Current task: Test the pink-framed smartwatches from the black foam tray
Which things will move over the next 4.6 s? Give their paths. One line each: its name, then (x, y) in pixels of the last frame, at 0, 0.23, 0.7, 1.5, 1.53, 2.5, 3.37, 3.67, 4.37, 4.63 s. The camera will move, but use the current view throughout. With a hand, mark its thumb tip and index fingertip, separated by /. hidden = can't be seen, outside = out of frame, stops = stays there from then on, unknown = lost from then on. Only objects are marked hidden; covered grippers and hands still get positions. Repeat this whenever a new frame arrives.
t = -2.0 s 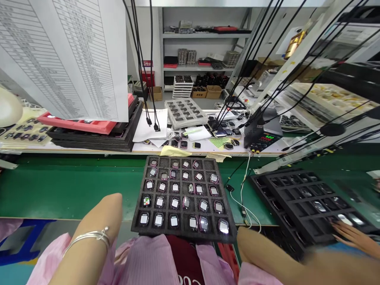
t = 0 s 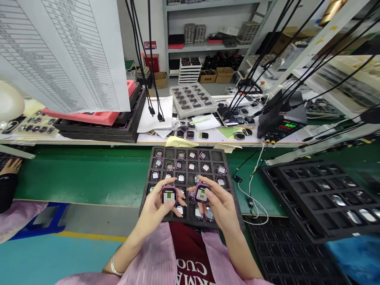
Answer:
pink-framed smartwatch: (202, 193) (201, 195) (202, 192) (218, 157) stops
pink-framed smartwatch: (169, 196) (169, 194) (171, 191) (172, 152) (172, 151) hidden (171, 153) stops
pink-framed smartwatch: (181, 155) (181, 155) (181, 155) (181, 155) (181, 155) (185, 155) (183, 177) (183, 180) (185, 184) (186, 185)
pink-framed smartwatch: (203, 156) (203, 156) (203, 156) (203, 156) (203, 156) (210, 165) (208, 177) (208, 181) (208, 187) (208, 188)
left hand: (176, 199)/(176, 179) (175, 190)/(176, 178) (181, 198)/(175, 174) (175, 155)/(173, 149) (175, 154)/(173, 149) (189, 157)/(188, 153) (189, 187)/(187, 170) (190, 191)/(188, 171) (189, 180)/(191, 173) (187, 185)/(190, 170)
right hand: (206, 188)/(198, 176) (206, 194)/(197, 177) (198, 202)/(198, 175) (217, 157)/(218, 152) (217, 157)/(218, 152) (205, 166)/(207, 159) (215, 174)/(205, 166) (214, 176)/(205, 168) (214, 183)/(205, 174) (211, 186)/(205, 175)

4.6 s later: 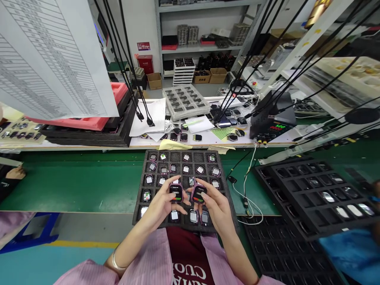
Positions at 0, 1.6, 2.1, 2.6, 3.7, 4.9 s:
pink-framed smartwatch: (176, 192) hidden hidden hidden (168, 198) (167, 191)

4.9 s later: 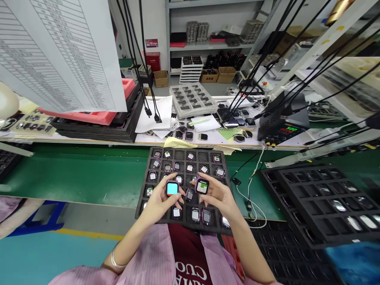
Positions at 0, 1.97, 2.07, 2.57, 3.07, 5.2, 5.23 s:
pink-framed smartwatch: (172, 188) (179, 155) stops
pink-framed smartwatch: (202, 187) (202, 156) stops
pink-framed smartwatch: (157, 154) (159, 153) (156, 153) (167, 173) (173, 189) hidden hidden
pink-framed smartwatch: (191, 156) (204, 174) (204, 179) (201, 183) (206, 190) hidden hidden
left hand: (182, 193)/(177, 173) (166, 152)/(166, 149) (164, 151)/(164, 148) (176, 183)/(170, 169) (176, 191)/(180, 172) unknown
right hand: (202, 195)/(199, 173) (205, 177)/(203, 171) (202, 184)/(204, 175) (202, 179)/(199, 172) (213, 185)/(204, 178) unknown

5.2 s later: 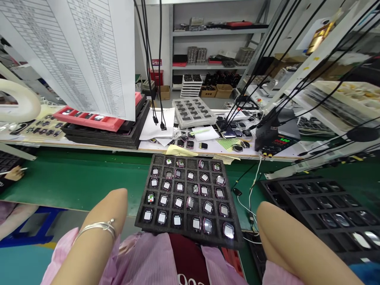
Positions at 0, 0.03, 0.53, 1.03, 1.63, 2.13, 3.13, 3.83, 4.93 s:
pink-framed smartwatch: hidden hidden hidden (149, 187) (175, 195) (175, 193) (174, 188) (164, 162) (157, 159)
pink-framed smartwatch: hidden hidden hidden (204, 187) (203, 190) (202, 191) (198, 190) (192, 160) (191, 162)
pink-framed smartwatch: (169, 175) (169, 175) (169, 175) (169, 175) (169, 175) (169, 175) (169, 175) hidden (177, 171)

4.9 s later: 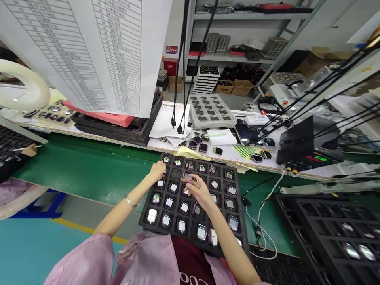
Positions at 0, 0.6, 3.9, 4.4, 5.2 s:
pink-framed smartwatch: (163, 170) (172, 194) hidden (155, 216) (180, 219)
pink-framed smartwatch: (188, 179) (202, 207) (222, 221) (206, 218) (210, 222)
left hand: (169, 171)/(168, 166) (175, 201)/(173, 185) unknown
right hand: (185, 183)/(186, 176) (201, 200)/(197, 192) (226, 241)/(221, 197) (208, 226)/(208, 197) (214, 223)/(209, 203)

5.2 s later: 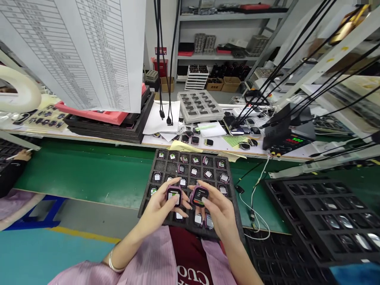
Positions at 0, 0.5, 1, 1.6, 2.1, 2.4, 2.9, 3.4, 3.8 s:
pink-framed smartwatch: (173, 196) (174, 195) (172, 194) (164, 187) (160, 166) stops
pink-framed smartwatch: (200, 196) (200, 199) (199, 200) (183, 181) (171, 166) (173, 168) stops
pink-framed smartwatch: (181, 169) (181, 169) (181, 169) (181, 169) (181, 169) (181, 169) (186, 165) (189, 169) (186, 182)
pink-framed smartwatch: (194, 171) (194, 171) (194, 171) (194, 171) (194, 171) (194, 171) (199, 171) (216, 190) (214, 194)
left hand: (179, 195)/(181, 178) (183, 202)/(180, 176) (179, 190)/(180, 178) (174, 193)/(170, 171) (165, 168)/(163, 161) (165, 167)/(165, 160) (191, 172)/(190, 166) (193, 170)/(191, 166) (183, 188)/(184, 176)
right hand: (204, 197)/(199, 181) (204, 199)/(199, 183) (204, 199)/(197, 184) (180, 186)/(180, 172) (170, 167)/(170, 161) (189, 169)/(189, 164) (195, 170)/(197, 166) (210, 192)/(212, 179) (212, 190)/(207, 180)

